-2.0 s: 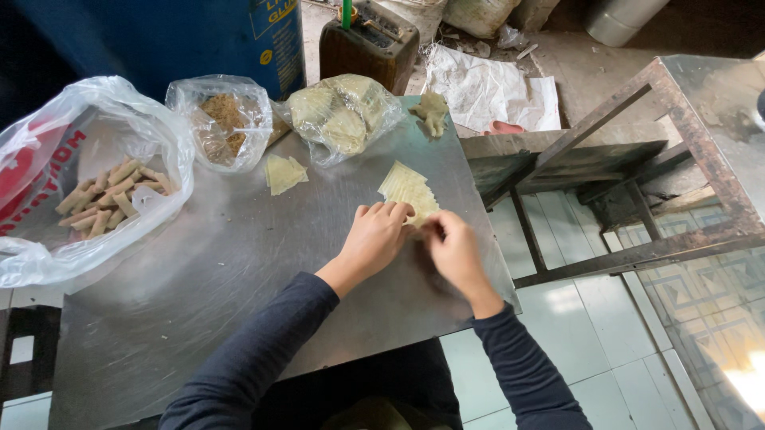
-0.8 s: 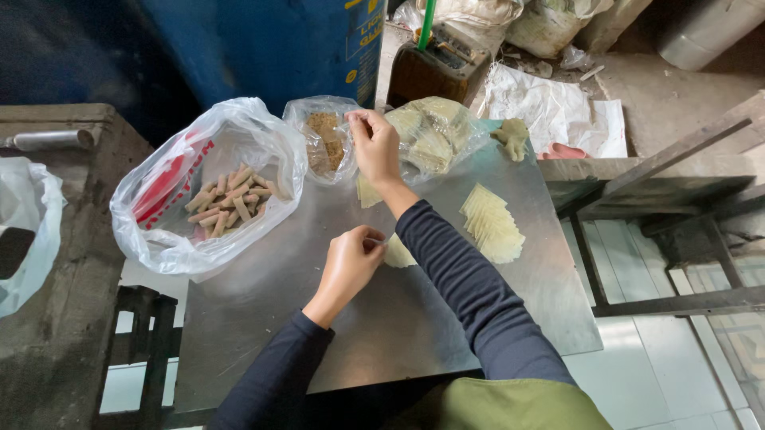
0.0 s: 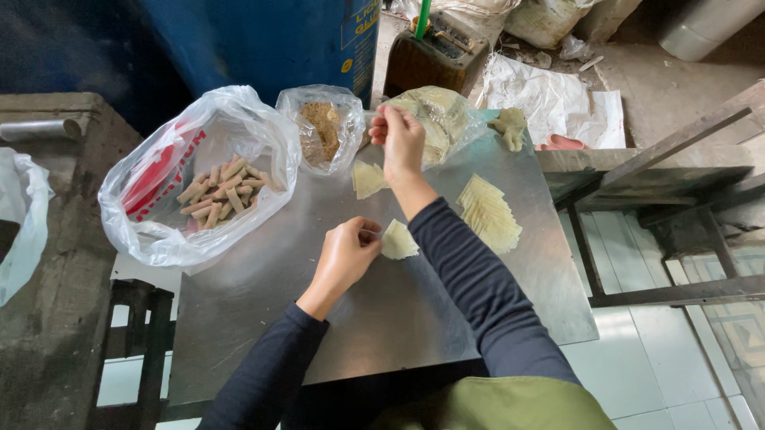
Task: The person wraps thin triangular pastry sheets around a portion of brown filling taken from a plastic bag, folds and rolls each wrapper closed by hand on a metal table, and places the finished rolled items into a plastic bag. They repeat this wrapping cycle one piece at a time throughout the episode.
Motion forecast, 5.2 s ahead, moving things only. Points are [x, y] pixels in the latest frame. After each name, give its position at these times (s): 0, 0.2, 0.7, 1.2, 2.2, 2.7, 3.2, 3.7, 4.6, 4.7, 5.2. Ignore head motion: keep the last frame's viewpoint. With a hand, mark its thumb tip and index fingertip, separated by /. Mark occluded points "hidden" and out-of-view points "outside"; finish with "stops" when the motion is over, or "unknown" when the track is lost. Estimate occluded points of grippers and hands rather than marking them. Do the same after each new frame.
small clear plastic spoon: [361, 131] [386, 145] [417, 232] [423, 245] [372, 126] [319, 132] stops
left hand: [376, 241]/[374, 227] [378, 242]/[376, 229] [378, 242]/[375, 227] [380, 241]/[376, 228] [385, 245]/[385, 232] [394, 251]/[394, 245] [398, 254]/[395, 248] [395, 264]/[394, 253] [384, 248]/[388, 248] [383, 255]/[384, 254] [388, 235]/[391, 233]
right hand: [387, 101]/[378, 104] [429, 135]/[419, 136] [447, 222]/[438, 223] [456, 248]/[446, 246] [395, 145]/[388, 133] [427, 240]/[431, 229] [421, 243]/[423, 237] [411, 257]/[404, 244] [403, 241]/[407, 232] [406, 247]/[411, 238] [405, 235]/[410, 230]

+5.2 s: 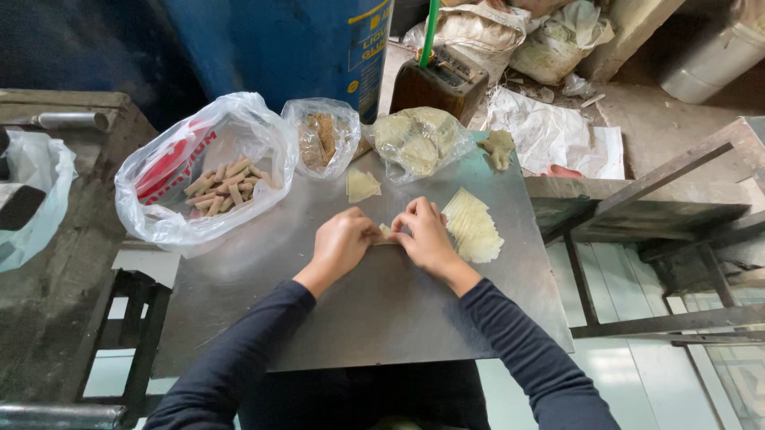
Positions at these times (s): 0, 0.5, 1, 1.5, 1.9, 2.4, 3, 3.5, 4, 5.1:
triangular pastry wrapper: [385, 235] [386, 231] [383, 224] [389, 213] [227, 149] hidden hidden hidden hidden hidden
triangular pastry wrapper: hidden hidden hidden hidden hidden [476, 242] [477, 244] [481, 218] [386, 252] [386, 252]
left hand: [373, 235]/[377, 233] [375, 231]/[370, 230] [371, 217]/[359, 209] [376, 216]/[382, 219] [217, 159]/[211, 158] [454, 257]/[462, 250] [462, 257]/[471, 240] [415, 217]/[422, 214] [345, 192]/[338, 190] [378, 196]/[382, 191]
right hand: [391, 238]/[396, 233] [391, 231]/[395, 228] [390, 219]/[394, 216] [462, 201]/[466, 195] [494, 255]/[496, 247] [475, 255]/[478, 250] [488, 242]/[487, 243] [474, 208]/[476, 206] [398, 211]/[404, 206] [385, 185]/[380, 177]

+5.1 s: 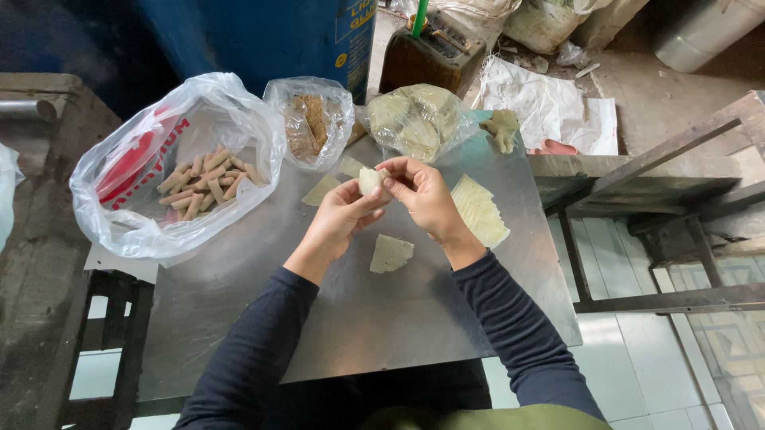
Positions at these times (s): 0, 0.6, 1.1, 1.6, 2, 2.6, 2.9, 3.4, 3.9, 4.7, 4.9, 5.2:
small clear plastic spoon: [306, 124] [306, 124] [306, 124] [306, 124] [306, 124] [306, 124] [306, 124] [304, 117] [295, 103] [327, 112] [333, 109] [345, 107]
torn pastry scrap: [371, 182] [369, 187] [366, 184] [340, 197] [341, 188] [325, 189] stops
left hand: [376, 190]/[381, 183] [377, 188]/[380, 187] [364, 184]/[374, 185] [342, 188]/[336, 184] [338, 178]/[337, 174] [380, 259]/[373, 249] [373, 247]/[357, 247] [369, 241]/[357, 242] [377, 256]/[359, 248] [370, 264]/[365, 263] [369, 259]/[366, 255] [372, 266]/[367, 248]
right hand: [385, 179]/[379, 170] [385, 187]/[383, 185] [398, 184]/[395, 185] [395, 249]/[388, 243] [390, 250]/[384, 248] [391, 252]/[398, 237] [357, 159]/[354, 148] [322, 136]/[322, 136] [281, 72]/[292, 78] [345, 92]/[334, 103] [361, 89]/[346, 97] [386, 89]/[372, 96]

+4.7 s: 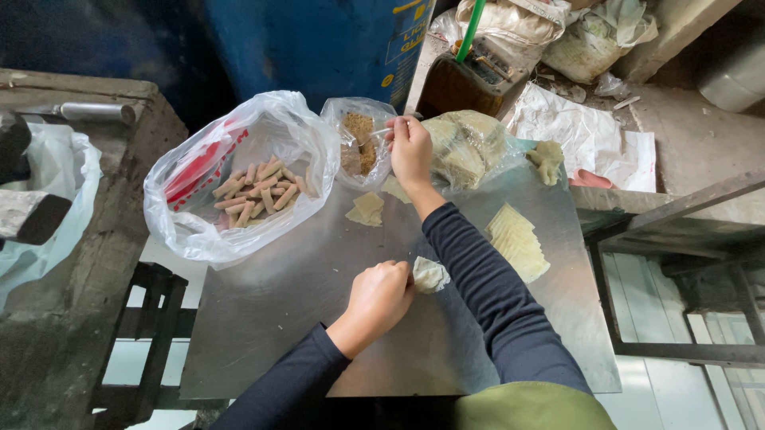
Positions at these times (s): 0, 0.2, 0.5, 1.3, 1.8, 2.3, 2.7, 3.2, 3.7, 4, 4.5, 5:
small clear plastic spoon: [379, 133] [384, 130] [398, 129] [446, 273] [453, 286] [441, 163] [361, 146] stops
left hand: [409, 285]/[404, 283] [409, 281]/[407, 277] [413, 288]/[408, 269] [409, 280]/[400, 261] [410, 279]/[403, 260] [395, 276]/[407, 259] [391, 280]/[388, 267] [413, 274]/[416, 267] [405, 279]/[406, 274] [418, 275]/[415, 268] [420, 277]/[417, 265] [417, 293]/[418, 287]
right hand: [398, 115]/[386, 124] [414, 113]/[399, 120] [440, 116]/[425, 121] [480, 270]/[466, 272] [480, 298]/[472, 297] [474, 175]/[462, 169] [429, 208]/[429, 201] [447, 284]/[450, 280] [449, 278]/[452, 275] [440, 282]/[441, 271] [441, 283]/[433, 270] [436, 293]/[430, 281]

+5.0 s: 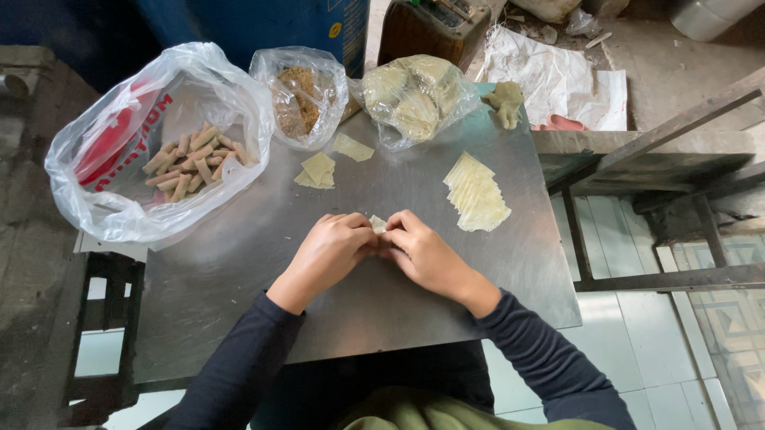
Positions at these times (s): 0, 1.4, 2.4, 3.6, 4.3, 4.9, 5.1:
triangular pastry wrapper: [378, 228] [379, 226] [377, 196] hidden hidden hidden hidden
triangular pastry wrapper: hidden hidden hidden [494, 175] [386, 218] [381, 220] [378, 219]
left hand: [371, 253]/[371, 247] [374, 230]/[369, 232] [373, 196]/[365, 194] [457, 219]/[459, 210] [372, 211]/[373, 205] [360, 222]/[352, 212] [358, 222]/[351, 212]
right hand: [392, 251]/[384, 239] [385, 231]/[387, 223] [450, 171]/[455, 170] [508, 169]/[504, 163] [400, 208]/[391, 203] [336, 112]/[347, 88] [310, 110]/[317, 94]

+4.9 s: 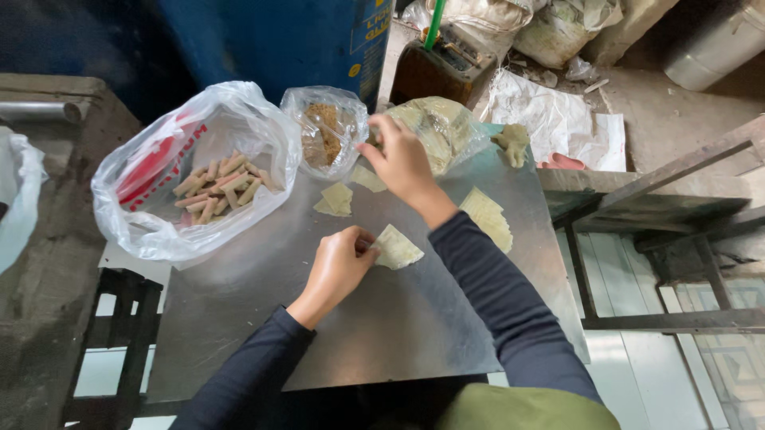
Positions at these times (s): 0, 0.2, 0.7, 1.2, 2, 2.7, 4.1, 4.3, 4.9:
small clear plastic spoon: [323, 133] [324, 128] [334, 127] [366, 132] [422, 255] [325, 135] stops
left hand: [376, 250]/[369, 240] [375, 250]/[368, 240] [373, 249]/[370, 238] [368, 251]/[366, 235] [371, 253]/[369, 234] [367, 242]/[372, 234] [390, 263]/[385, 259] [390, 265]/[385, 258] [388, 259]/[381, 253]
right hand: [359, 147]/[371, 126] [333, 143]/[341, 130] [343, 126]/[343, 123] [386, 139]/[381, 137] [453, 267]/[439, 254] [427, 186]/[429, 181] [413, 252]/[420, 249] [404, 261]/[407, 247] [401, 255]/[393, 249]

